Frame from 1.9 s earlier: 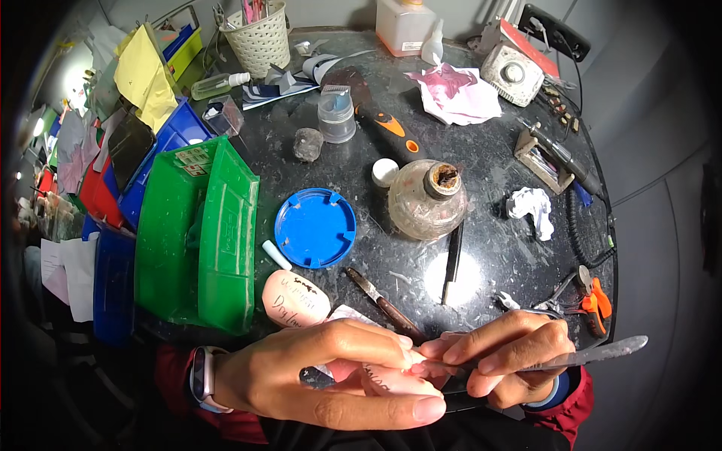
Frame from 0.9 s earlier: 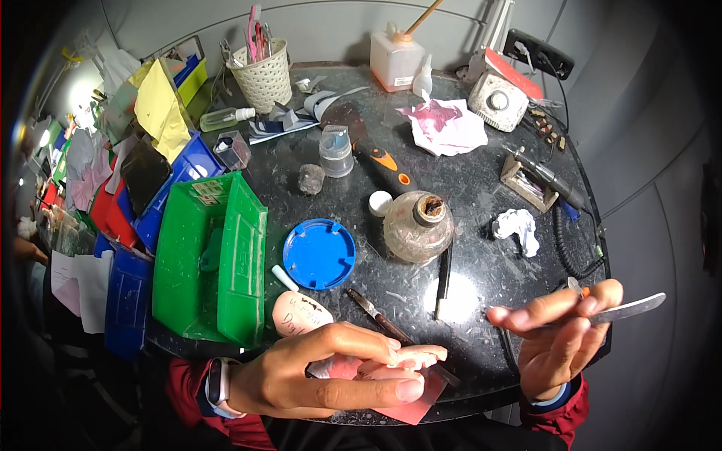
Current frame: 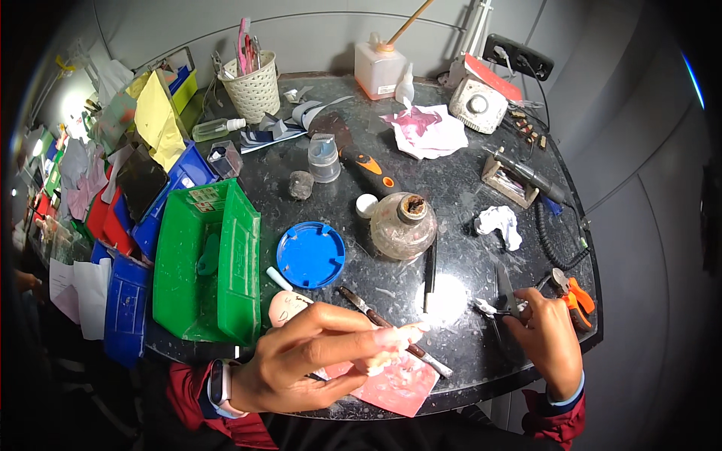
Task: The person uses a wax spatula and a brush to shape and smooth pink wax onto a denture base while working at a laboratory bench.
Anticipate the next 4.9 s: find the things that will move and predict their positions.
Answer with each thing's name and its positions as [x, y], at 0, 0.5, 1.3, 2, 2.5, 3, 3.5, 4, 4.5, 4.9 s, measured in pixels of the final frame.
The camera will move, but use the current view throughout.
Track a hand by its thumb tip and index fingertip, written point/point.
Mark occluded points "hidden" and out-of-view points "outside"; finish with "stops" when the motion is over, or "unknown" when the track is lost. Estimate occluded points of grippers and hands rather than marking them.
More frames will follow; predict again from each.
pink wax denture on its base: [387, 344] [381, 337] [348, 299] [365, 296] [349, 301] [351, 302] [361, 310] [366, 311] stops
flat all-metal wax carver: [509, 298] [502, 276] stops
wooden-handled wax spatula: [389, 330] [426, 350] [455, 366] [501, 209] [487, 214] [487, 217] [489, 218] [488, 217] [504, 236] [477, 304]
left hand: [374, 371]/[386, 336] [368, 363]/[364, 298] [352, 338]/[305, 250] [358, 337]/[356, 311] [348, 337]/[305, 265] [351, 338]/[326, 262] [338, 335]/[341, 286] [357, 342]/[366, 298] [355, 347]/[345, 278] [373, 352]/[364, 293]
right hand: [513, 319]/[523, 308] [446, 369]/[442, 356] [484, 378]/[486, 364] [503, 213]/[505, 201] [500, 214]/[501, 212] [501, 216]/[502, 212] [502, 218]/[504, 214] [504, 219]/[502, 214] [519, 233]/[522, 234] [471, 338]/[483, 322]

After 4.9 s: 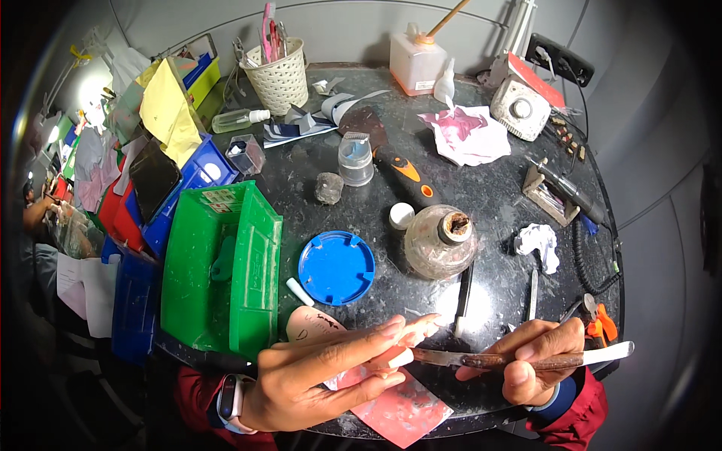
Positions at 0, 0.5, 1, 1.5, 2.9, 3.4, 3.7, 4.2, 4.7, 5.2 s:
pink wax denture on its base: [397, 343] [399, 344] [397, 345] [398, 346] [396, 349] [396, 350] [392, 350] [391, 346] [410, 361] [407, 361]
wooden-handled wax spatula: [521, 361] [518, 365] [514, 363] [516, 360] [515, 371] [518, 370] [514, 370] [570, 339] [454, 441] [455, 441]
left hand: [395, 383]/[393, 326] [392, 381]/[389, 329] [395, 387]/[389, 333] [393, 387]/[387, 334] [391, 383]/[380, 329] [394, 390]/[374, 330] [389, 388]/[370, 329] [385, 381]/[374, 330] [395, 391]/[394, 344] [397, 387]/[393, 347]
right hand: [501, 378]/[514, 359] [494, 380]/[515, 350] [492, 376]/[521, 347] [494, 374]/[525, 345] [502, 380]/[526, 353] [500, 382]/[527, 355] [503, 378]/[527, 351] [548, 402]/[580, 366] [445, 444]/[459, 438] [441, 449]/[448, 434]

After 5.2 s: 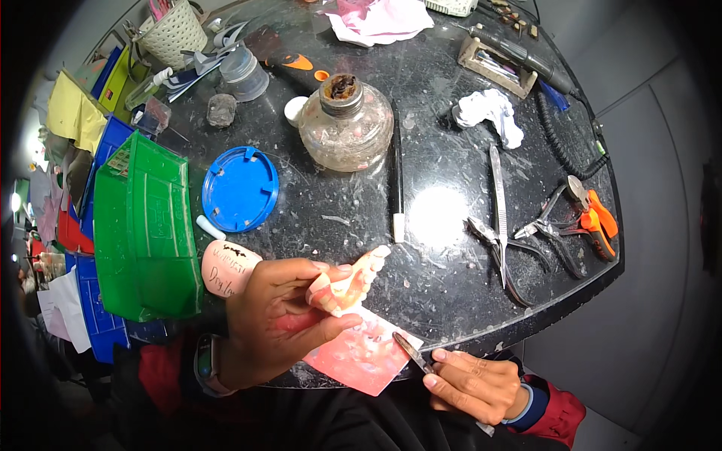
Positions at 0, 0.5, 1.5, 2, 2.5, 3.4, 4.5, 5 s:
pink wax denture on its base: [347, 285] [349, 282] [392, 377] [392, 376] [387, 364] [286, 271] [267, 264] [263, 265]
wooden-handled wax spatula: [442, 381] [437, 376] [470, 370] [465, 369] [478, 358] [478, 76] [465, 204] [458, 219]
left hand: [346, 321]/[320, 269] [349, 316]/[321, 262] [363, 402]/[385, 355] [377, 404]/[391, 349] [364, 393]/[370, 346] [277, 311]/[249, 241] [268, 311]/[230, 244] [266, 307]/[225, 242]
right hand: [429, 393]/[430, 374] [422, 378]/[428, 365] [451, 368]/[463, 358] [447, 373]/[458, 355] [456, 369]/[470, 351] [510, 64]/[476, 62] [466, 217]/[443, 198] [445, 239]/[434, 217]

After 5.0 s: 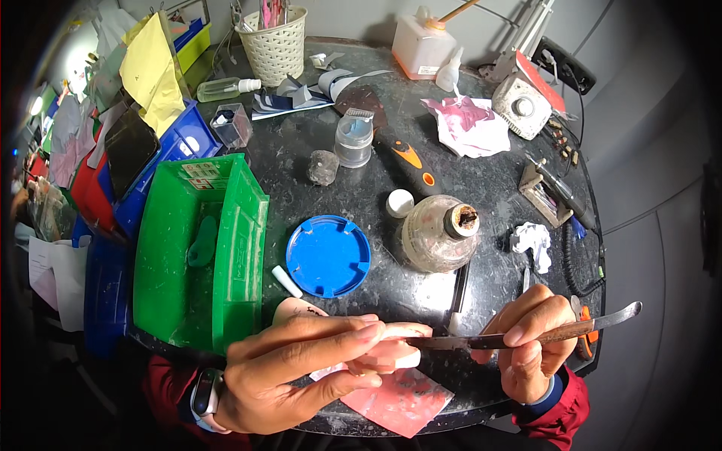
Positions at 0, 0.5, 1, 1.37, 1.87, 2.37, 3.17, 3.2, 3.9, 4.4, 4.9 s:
pink wax denture on its base: [389, 347] [394, 351] [397, 359] [399, 362] [399, 362] [398, 359] [401, 368] [402, 365] [397, 367] [401, 366] [386, 354]
wooden-handled wax spatula: [527, 337] [528, 342] [528, 347] [528, 351] [530, 355] [532, 363] [528, 372] [527, 369] [525, 374] [531, 373] [553, 248]
left hand: [368, 375]/[370, 329] [372, 391]/[369, 339] [374, 396]/[374, 361] [369, 384]/[380, 363] [371, 382]/[377, 365] [374, 383]/[379, 361] [381, 389]/[380, 369] [383, 389]/[382, 369] [379, 392]/[375, 368] [385, 392]/[379, 370] [365, 402]/[357, 348]
right hand: [521, 348]/[511, 333] [523, 355]/[522, 334] [528, 360]/[529, 335] [520, 383]/[520, 337] [502, 387]/[518, 343] [526, 387]/[536, 346] [499, 404]/[516, 360] [497, 405]/[516, 361] [504, 405]/[519, 370] [519, 397]/[534, 359] [564, 247]/[559, 238]

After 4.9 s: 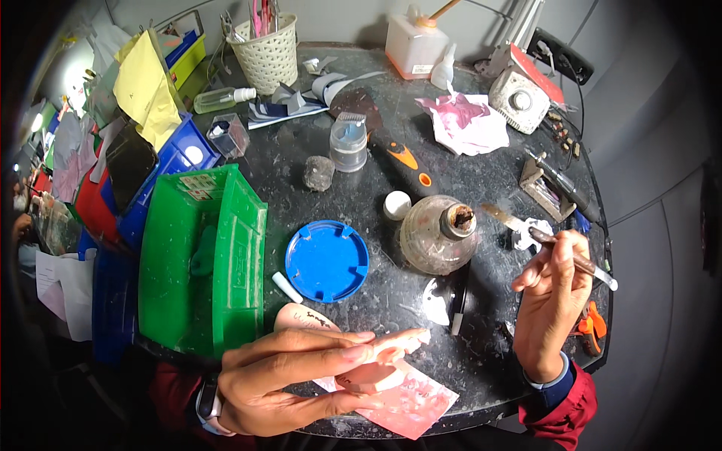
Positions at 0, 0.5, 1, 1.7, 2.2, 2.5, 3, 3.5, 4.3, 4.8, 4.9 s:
pink wax denture on its base: [384, 357] [381, 348] [371, 354] [366, 359] [385, 359] [388, 369] [395, 362] [390, 361] [377, 361] [381, 366] [386, 366]
wooden-handled wax spatula: [554, 246] [538, 248] [492, 371] [484, 374] [513, 375] [511, 385] [517, 384] [512, 383] [499, 384] [508, 392] [508, 396]
left hand: [365, 405]/[352, 353] [363, 399]/[348, 350] [373, 405]/[335, 354] [369, 408]/[329, 361] [383, 412]/[368, 394] [369, 416]/[374, 411] [397, 410]/[381, 400] [394, 404]/[377, 399] [367, 394]/[355, 381] [372, 396]/[368, 385] [375, 398]/[371, 387]
right hand: [565, 244]/[560, 235] [550, 243]/[544, 245] [481, 390]/[503, 354] [473, 390]/[492, 364] [516, 389]/[534, 356] [490, 399]/[510, 378] [501, 395]/[521, 372] [492, 402]/[514, 375] [474, 410]/[500, 379] [488, 415]/[511, 386] [484, 420]/[510, 391]

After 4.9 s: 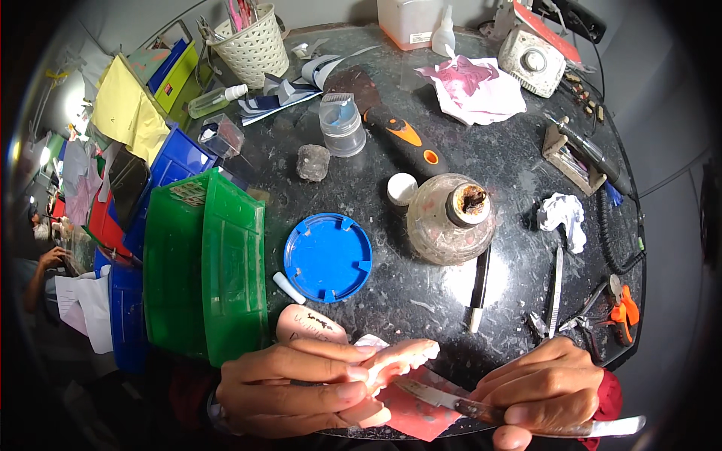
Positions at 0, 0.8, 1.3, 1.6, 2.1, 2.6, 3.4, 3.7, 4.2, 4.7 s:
pink wax denture on its base: [384, 375] [390, 373] [390, 370] [379, 381] [384, 370] [382, 370] [383, 372] [388, 368] [390, 372] [384, 392]
wooden-handled wax spatula: [517, 419] [515, 416] [515, 414] [506, 430] [512, 417] [515, 417] [516, 419] [585, 272] [568, 228] [562, 218]
left hand: [373, 408]/[363, 401] [382, 411]/[370, 391] [377, 393]/[365, 380] [368, 418]/[339, 403] [375, 408]/[345, 389] [380, 404]/[344, 390] [377, 411]/[361, 388] [373, 411]/[362, 384] [367, 406]/[360, 370] [363, 411]/[366, 347]
right hand: [485, 445]/[519, 413] [485, 440]/[520, 406] [476, 443]/[507, 411] outside/[499, 420] [467, 439]/[503, 407] [460, 434]/[501, 407] [490, 445]/[516, 416] [613, 270]/[606, 260] [589, 225]/[574, 218] [586, 217]/[566, 205]

